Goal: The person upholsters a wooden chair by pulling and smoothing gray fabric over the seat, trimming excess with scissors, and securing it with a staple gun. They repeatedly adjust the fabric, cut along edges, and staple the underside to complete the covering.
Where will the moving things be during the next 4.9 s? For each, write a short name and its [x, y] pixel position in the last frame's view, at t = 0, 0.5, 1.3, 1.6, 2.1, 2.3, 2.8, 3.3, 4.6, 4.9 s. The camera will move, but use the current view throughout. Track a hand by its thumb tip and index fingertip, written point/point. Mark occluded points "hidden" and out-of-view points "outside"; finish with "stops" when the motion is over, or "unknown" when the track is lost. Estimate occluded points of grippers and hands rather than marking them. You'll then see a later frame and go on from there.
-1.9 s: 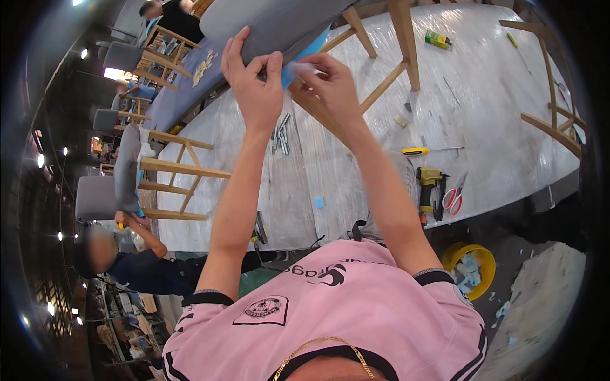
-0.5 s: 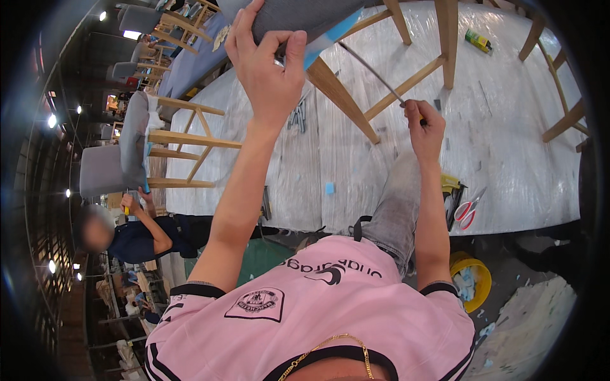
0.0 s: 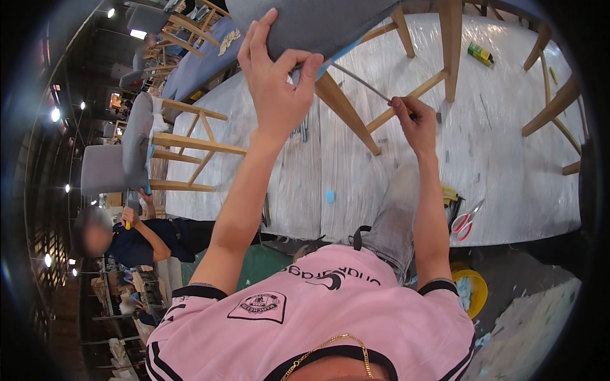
yellow-handled long screwdriver: [376, 92] [357, 78] [345, 39] [339, 42] [317, 44] [312, 29] [319, 24] [295, 39] [424, 151] [394, 156]
gray fabric seat cover: [315, 24] [337, 1] [334, 5] outside outside outside outside outside outside [332, 4]
left hand: [323, 60]/[310, 63] [298, 28]/[273, 5] [304, 27]/[278, 1] [310, 28]/outside [300, 27]/outside [308, 26]/[276, 2] [309, 27]/[278, 0] [308, 29]/[276, 1] [346, 28]/outside [392, 10]/outside
right hand: [392, 101]/[393, 103] [369, 87]/[371, 90] [381, 49]/[393, 48] [385, 50]/[401, 48] [379, 59]/[394, 56] [379, 47]/[398, 46] [390, 37]/[402, 27] [382, 47]/[395, 43] [443, 163]/[446, 167] [424, 124]/[422, 123]

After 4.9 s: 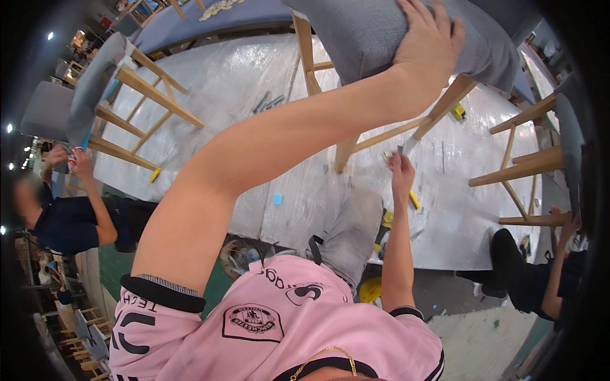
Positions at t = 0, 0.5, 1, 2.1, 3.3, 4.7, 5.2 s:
yellow-handled long screwdriver: [412, 195] [412, 195] [412, 195] [412, 195] [418, 149] [421, 101] [423, 101]
gray fabric seat cover: [400, 36] [400, 24] [393, 34] [414, 32] [396, 79] [419, 72] [427, 61]
left hand: [445, 72]/[458, 19] [450, 94]/[444, 75] [347, 84]/[350, 108] [392, 76]/[386, 37] [383, 65]/[370, 19] [391, 66]/[383, 28] [390, 64]/[389, 29]
right hand: [398, 157]/[395, 155] [398, 97]/[383, 116] [382, 95]/[357, 124] [366, 132]/[352, 145] [410, 160]/[404, 159] [407, 99]/[410, 92] [411, 101]/[420, 98]

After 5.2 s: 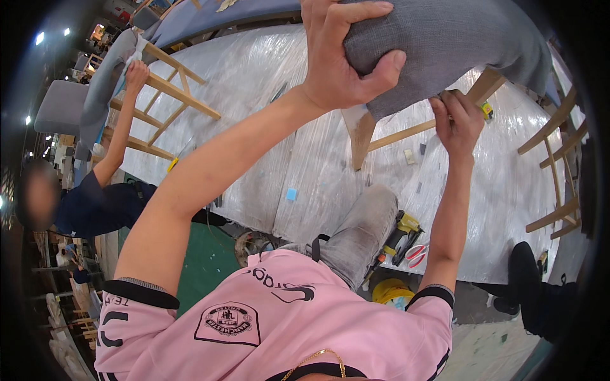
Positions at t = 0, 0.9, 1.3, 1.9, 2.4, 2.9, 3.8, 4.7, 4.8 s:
yellow-handled long screwdriver: [440, 97] [408, 183] [393, 184] stops
gray fabric seat cover: [438, 46] [422, 14] [413, 4] outside [404, 3] [396, 21] [391, 13] outside outside
left hand: [394, 50]/[384, 5] [389, 57]/[372, 7] [390, 56]/[375, 12] [433, 75]/[425, 1] [496, 118]/[502, 73] [355, 81]/[374, 87] [370, 82]/[383, 70] [375, 92]/[382, 64] [366, 94]/[373, 65]
right hand: [427, 96]/[438, 92] [404, 184]/[403, 186] [403, 140]/[397, 135] [374, 101]/[378, 93] [392, 117]/[388, 115] [395, 104]/[378, 133] [401, 102]/[383, 133] [403, 151]/[406, 152] [403, 152]/[410, 148]

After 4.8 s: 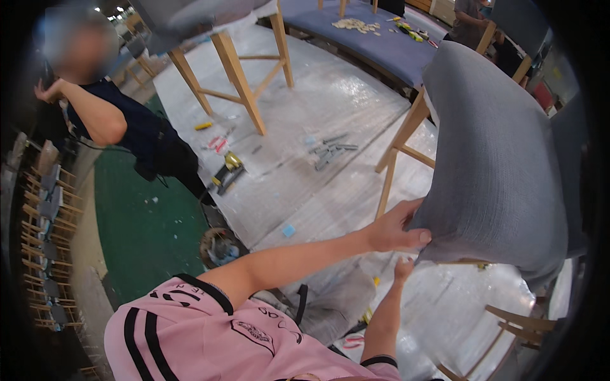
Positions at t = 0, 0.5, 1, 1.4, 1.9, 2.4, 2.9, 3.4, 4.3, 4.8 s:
yellow and black pneumatic staple gun: [365, 318] [365, 318] [365, 318] [365, 318] [365, 318] [365, 318] [361, 320] [359, 321] [435, 337] [393, 295]
small tan wooden block: hidden [400, 273] [469, 273] [457, 244] [459, 239] [423, 286] [390, 328] stops
gray fabric seat cover: [491, 167] [489, 165] [506, 187] [509, 168] [508, 165] [504, 168] [498, 173] [497, 174] [499, 180] [492, 145]
left hand: [428, 239]/[440, 204] [422, 237]/[433, 206] [443, 231]/[448, 210] [444, 229]/[449, 206] [443, 230]/[449, 206] [437, 226]/[446, 200] [431, 221]/[438, 198] [420, 205]/[432, 189] [429, 210]/[438, 196] [410, 174]/[425, 206]
right hand: [398, 255]/[405, 254] [398, 271]/[402, 271] [462, 283]/[475, 280] [454, 251]/[470, 249] [457, 245]/[474, 243] [424, 289]/[423, 285] [358, 311]/[369, 316] [353, 316]/[366, 322] [418, 285]/[427, 276] [348, 276]/[399, 258]

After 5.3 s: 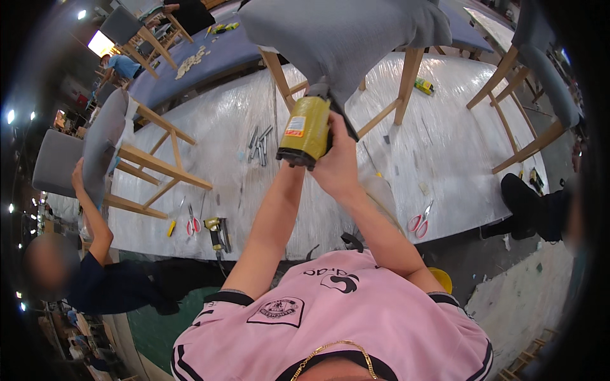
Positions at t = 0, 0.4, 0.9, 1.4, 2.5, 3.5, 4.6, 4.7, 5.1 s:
yellow and black pneumatic staple gun: [310, 129] [296, 113] [296, 110] [304, 106] [401, 200] stops
gray fabric seat cover: [338, 36] [340, 32] [341, 27] [341, 27] [341, 27] [340, 25] [377, 11] [389, 10] [382, 10]
left hand: [294, 102]/[321, 94] [292, 100]/[316, 92] [248, 104]/[270, 83] [282, 93]/[301, 101] [309, 208]/[307, 206] [328, 100]/[325, 94] [349, 81]/[305, 40] [340, 78]/[297, 38] [310, 81]/[267, 43]
right hand: [295, 150]/[318, 113] [288, 137]/[307, 103] [288, 132]/[311, 99] [287, 122]/[318, 101] [398, 191]/[401, 188] [364, 86]/[363, 81] [413, 139]/[421, 131] [419, 176]/[427, 173] [414, 215]/[419, 215]

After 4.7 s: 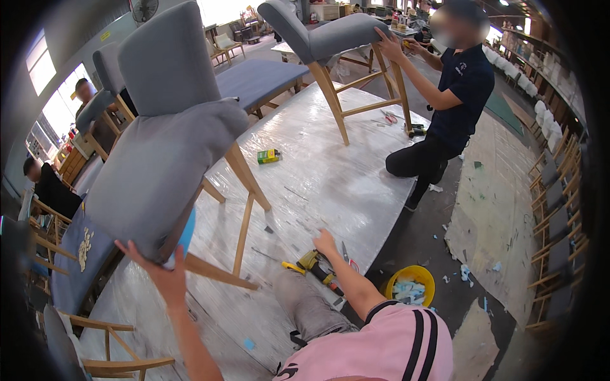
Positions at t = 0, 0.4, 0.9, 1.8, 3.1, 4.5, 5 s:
red and white handled scissors: [349, 261] [339, 256] [346, 259] [341, 253] [232, 269] [198, 245] hidden
gray fabric seat cover: [157, 176] [152, 184] [151, 235] stops
blue foam padding strip: [186, 235] [186, 235] [186, 235] [169, 255] [169, 255] [162, 281] [166, 272]
left hand: [175, 248]/[125, 242] [159, 264]/[112, 257] [206, 303]/[187, 300] [161, 275]/[168, 274] [167, 270]/[172, 276] [145, 277]/[152, 273] [156, 270]/[166, 264]
right hand: [310, 238]/[315, 229] [336, 263]/[340, 258] [344, 266]/[351, 255] [345, 260]/[350, 245] [233, 279]/[223, 255] [199, 248]/[197, 237] [196, 238]/[185, 218]

